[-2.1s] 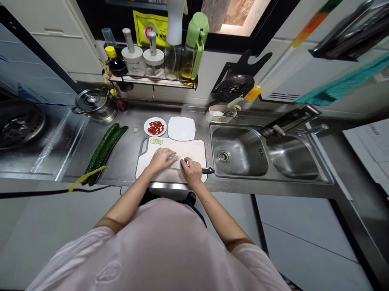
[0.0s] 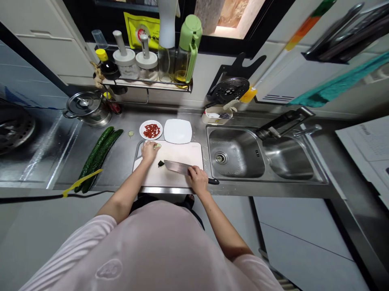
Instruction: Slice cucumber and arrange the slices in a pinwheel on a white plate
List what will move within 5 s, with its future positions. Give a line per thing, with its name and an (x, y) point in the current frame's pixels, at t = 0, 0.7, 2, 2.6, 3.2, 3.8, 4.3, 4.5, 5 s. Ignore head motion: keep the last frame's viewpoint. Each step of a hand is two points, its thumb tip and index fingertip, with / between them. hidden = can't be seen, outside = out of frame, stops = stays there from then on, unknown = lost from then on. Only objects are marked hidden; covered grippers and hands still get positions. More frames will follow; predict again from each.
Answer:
kitchen knife with black handle: (185, 170) (184, 169) (170, 166) (168, 166) (169, 169) (166, 167) (166, 167) (166, 167) (164, 163)
left hand: (159, 147)/(157, 145) (155, 155)/(154, 153) (160, 166)/(163, 164) stops
right hand: (190, 173)/(189, 168) (189, 172)/(188, 168) (172, 170)/(174, 171) (171, 171)/(172, 171) (176, 175)/(173, 174) (173, 172)/(170, 171) (173, 172)/(169, 171) (172, 171)/(169, 171) (170, 168)/(167, 167)

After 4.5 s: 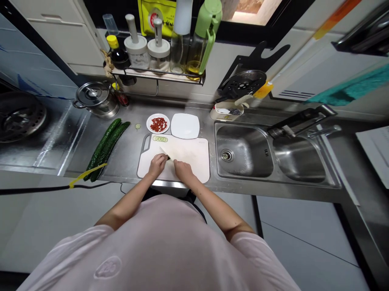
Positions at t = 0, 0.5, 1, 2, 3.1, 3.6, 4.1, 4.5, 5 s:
right hand: (179, 166)/(175, 165) (176, 163)/(173, 161) (177, 164)/(174, 163) (177, 164)/(174, 163) (177, 163)/(173, 161) (173, 159)/(170, 158) (178, 164)/(174, 163) stops

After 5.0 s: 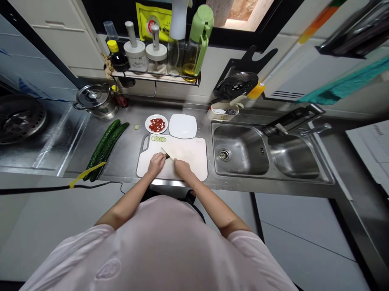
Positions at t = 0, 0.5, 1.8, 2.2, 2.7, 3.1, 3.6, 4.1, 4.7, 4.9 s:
kitchen knife with black handle: (173, 160) (181, 161) (185, 163) (185, 163) (186, 163) (188, 159) (183, 157) (179, 161) (174, 160) (173, 160)
thin cucumber slice: hidden (176, 156) (167, 143) stops
left hand: (165, 158)/(167, 157) (161, 157)/(162, 155) (166, 144)/(166, 142) (165, 140)/(166, 138) (166, 141)/(166, 141) (161, 145)/(161, 144) (164, 156)/(165, 155) stops
right hand: (179, 165)/(175, 163) (186, 163)/(184, 157) (189, 165)/(186, 160) (191, 165)/(188, 160) (191, 165)/(188, 161) (192, 163)/(190, 158) (184, 162)/(183, 163) (180, 162)/(181, 164) (176, 163)/(177, 165) (176, 164)/(176, 164)

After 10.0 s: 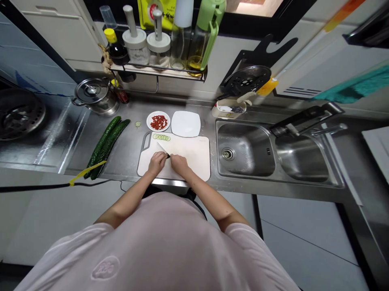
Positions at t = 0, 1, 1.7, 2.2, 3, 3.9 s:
kitchen knife with black handle: (170, 156) (168, 154) (173, 158) (181, 166) (186, 159) (187, 164)
thin cucumber slice: hidden hidden hidden hidden (181, 155) (170, 142)
left hand: (166, 157)/(169, 157) (166, 157)/(168, 157) (166, 157)/(168, 156) (167, 157)/(168, 156) (166, 146)/(167, 144) (170, 143)/(169, 142)
right hand: (174, 159)/(171, 158) (173, 157)/(171, 157) (180, 165)/(177, 164) (186, 172)/(185, 172) (192, 162)/(188, 155) (194, 167)/(190, 160)

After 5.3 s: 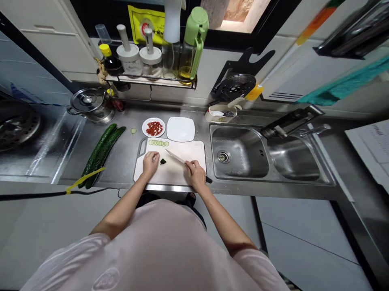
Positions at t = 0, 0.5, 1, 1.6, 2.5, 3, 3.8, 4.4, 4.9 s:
kitchen knife with black handle: (184, 162) (173, 164) (170, 164) (170, 164) (173, 168) (170, 165) (167, 163) (165, 160) (169, 164)
left hand: (158, 155)/(159, 154) (162, 163)/(164, 161) stops
right hand: (187, 166)/(186, 162) (174, 167)/(175, 168) (172, 168)/(173, 169) (173, 169)/(173, 169) (177, 173)/(177, 174) (176, 169)/(173, 170) (174, 169)/(171, 168) (170, 164)/(167, 163) (174, 169)/(171, 168)

